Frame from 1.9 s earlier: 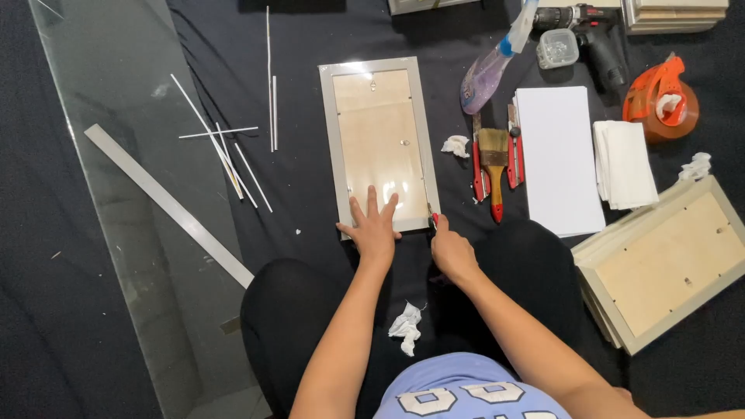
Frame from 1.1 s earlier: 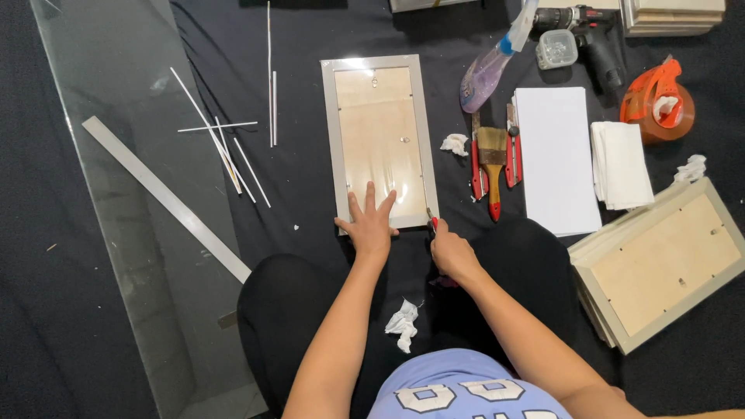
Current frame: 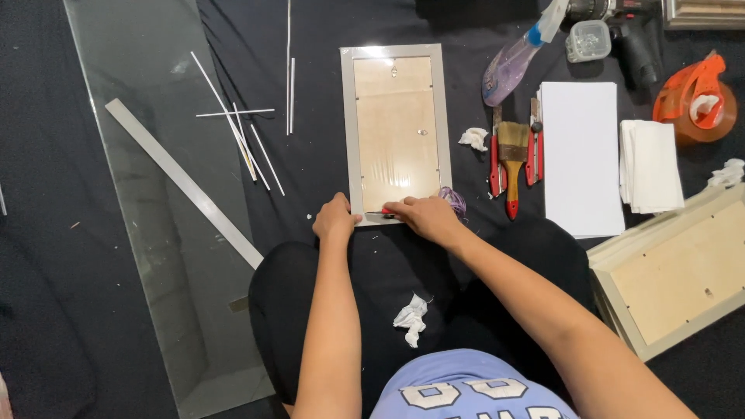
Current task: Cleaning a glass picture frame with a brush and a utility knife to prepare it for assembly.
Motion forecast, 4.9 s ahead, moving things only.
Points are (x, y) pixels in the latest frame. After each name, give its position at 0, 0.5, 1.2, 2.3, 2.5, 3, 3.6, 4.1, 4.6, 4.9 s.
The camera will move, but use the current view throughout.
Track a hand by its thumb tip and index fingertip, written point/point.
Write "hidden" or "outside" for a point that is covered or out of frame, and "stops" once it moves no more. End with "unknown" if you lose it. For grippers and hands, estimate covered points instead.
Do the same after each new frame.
red utility knife with purple cord: (389, 212) (387, 211) (386, 213) (420, 204) (418, 203) (421, 204) (422, 205) (422, 204) (426, 204) (434, 202)
left hand: (358, 217)/(347, 212) (360, 214)/(348, 212) (356, 213)/(345, 211) (359, 209)/(347, 206) (366, 203)/(343, 201) stops
right hand: (399, 215)/(386, 205) (399, 215)/(388, 206) (398, 215)/(386, 208) (432, 207)/(418, 201) (428, 209)/(416, 201) (433, 209)/(421, 202) (435, 209)/(422, 201) (435, 207)/(421, 201) (440, 205)/(426, 200) (449, 204)/(434, 199)

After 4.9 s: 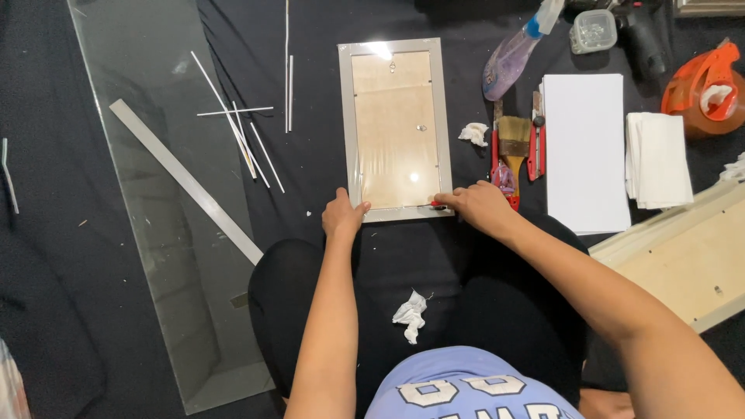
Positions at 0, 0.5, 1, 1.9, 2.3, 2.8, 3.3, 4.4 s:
red utility knife with purple cord: (438, 203) (450, 204) (462, 205) (434, 166) (380, 97) (365, 82) stops
left hand: (366, 203)/(344, 197) (368, 205)/(346, 200) (368, 207)/(347, 201) (412, 233)/(408, 185) (419, 219)/(416, 193) (422, 221)/(419, 196) (423, 221)/(417, 200) (421, 221)/(416, 194)
right hand: (453, 205)/(437, 200) (463, 206)/(451, 201) (474, 206)/(461, 201) (424, 164)/(427, 152) (378, 97)/(383, 89) (365, 87)/(370, 74) stops

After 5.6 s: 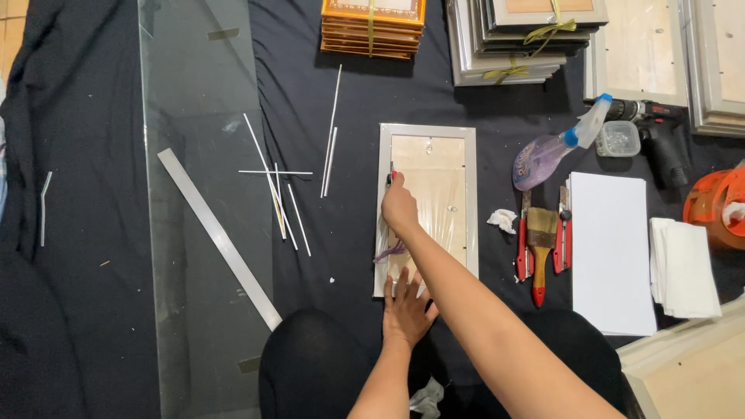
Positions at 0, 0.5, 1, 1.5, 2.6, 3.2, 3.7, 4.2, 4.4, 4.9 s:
red utility knife with purple cord: (392, 179) (393, 187) (394, 190) (394, 191) (394, 218) (391, 232) (392, 249) (395, 251) stops
left hand: (437, 302)/(428, 281) (435, 301)/(427, 280) (438, 300)/(424, 294) (439, 299)/(428, 284) (442, 302)/(425, 281) (434, 318)/(423, 288) (445, 311)/(426, 287) (444, 306)/(433, 279) (445, 307)/(418, 309) (363, 264)/(362, 259)
right hand: (392, 188)/(396, 182) (393, 196)/(399, 186) (395, 201)/(399, 186) (395, 200)/(402, 186) (394, 227)/(400, 214) (397, 229)/(399, 232) (396, 250)/(397, 250) (398, 261)/(399, 256) stops

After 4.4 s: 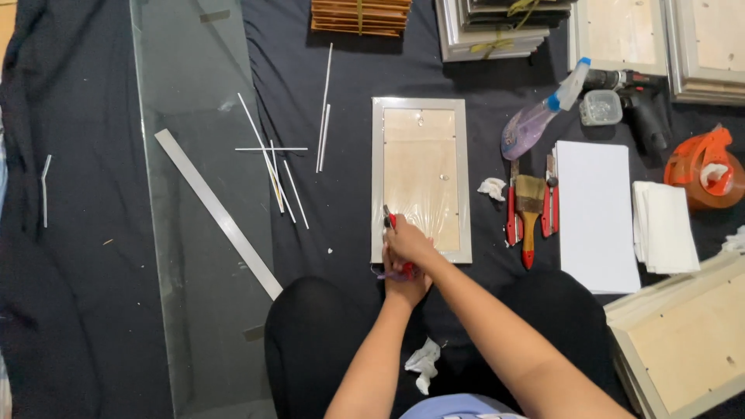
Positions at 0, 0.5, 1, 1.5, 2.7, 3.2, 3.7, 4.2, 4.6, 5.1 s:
red utility knife with purple cord: (395, 230) (391, 227) (390, 226) (390, 232) (391, 240) (392, 255) (393, 263) (396, 262) (403, 268) (492, 225)
left hand: (440, 273)/(415, 276) (360, 235)/(358, 231) (378, 233)/(379, 206) (378, 234)/(381, 206) (379, 232)/(382, 206) (379, 232)/(382, 205) (379, 232)/(382, 205) (380, 231)/(383, 204) (386, 234)/(387, 206) (377, 232)/(380, 205)
right hand: (390, 230)/(396, 224) (389, 232)/(394, 223) (388, 230)/(393, 226) (389, 241)/(393, 233) (392, 248)/(398, 235) (395, 263)/(400, 245) (395, 273)/(400, 256) (396, 268)/(400, 261) (403, 271)/(407, 265) (486, 226)/(488, 224)

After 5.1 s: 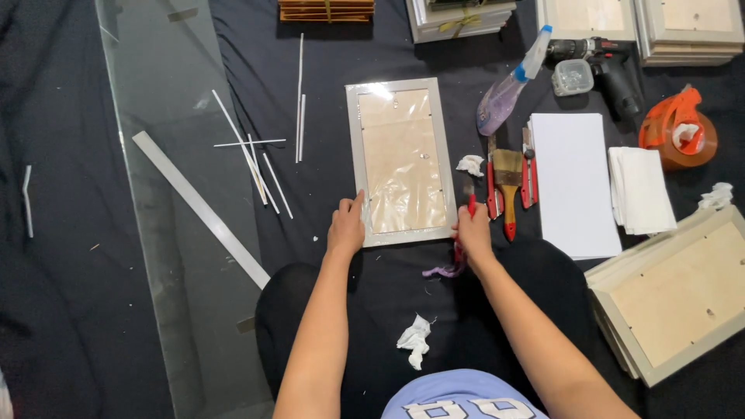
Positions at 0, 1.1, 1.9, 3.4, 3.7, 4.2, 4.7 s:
red utility knife with purple cord: (471, 206) (474, 199) (473, 198) (474, 216) (468, 227) (454, 235) (444, 234)
clear plastic film: (402, 164) (389, 94) (364, 49) stops
left hand: (359, 221)/(360, 194) (345, 85)/(345, 90) (362, 91)/(362, 90) (387, 224)/(379, 219) (394, 221)/(385, 211) (396, 236)/(376, 206) (404, 226)/(390, 213)
right hand: (465, 207)/(468, 206) (467, 204)/(475, 202) (467, 205)/(475, 204) (478, 180)/(470, 211) (465, 199)/(462, 220) (439, 215)/(443, 232) (448, 199)/(441, 209)

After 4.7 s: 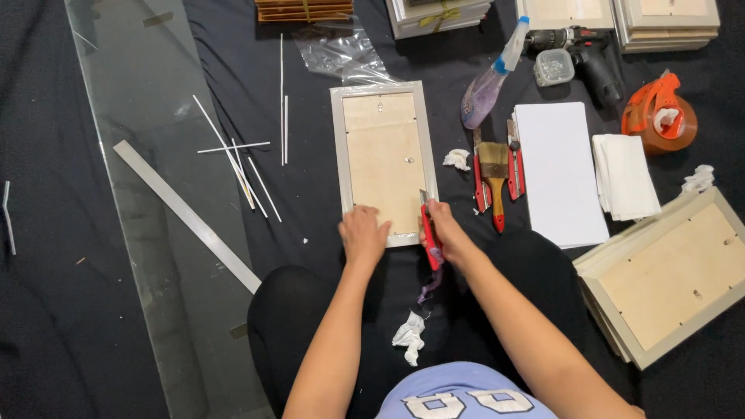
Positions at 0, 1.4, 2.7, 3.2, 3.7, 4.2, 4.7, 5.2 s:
red utility knife with purple cord: (430, 233) (418, 217) (406, 216) (404, 214) (404, 223) (404, 234) (420, 219) (420, 219)
left hand: (390, 226)/(375, 213) (436, 247)/(431, 236) (394, 255)/(377, 215) (395, 251)/(377, 215) (397, 255)/(377, 213) (395, 250)/(379, 214) (390, 248)/(379, 214) (399, 248)/(393, 211)
right hand: (432, 197)/(426, 208) (425, 209)/(416, 212) (408, 223)/(413, 213) (406, 222)/(407, 209) (416, 228)/(415, 216) (420, 238)/(415, 232) (427, 234)/(430, 225) (417, 228)/(425, 208)

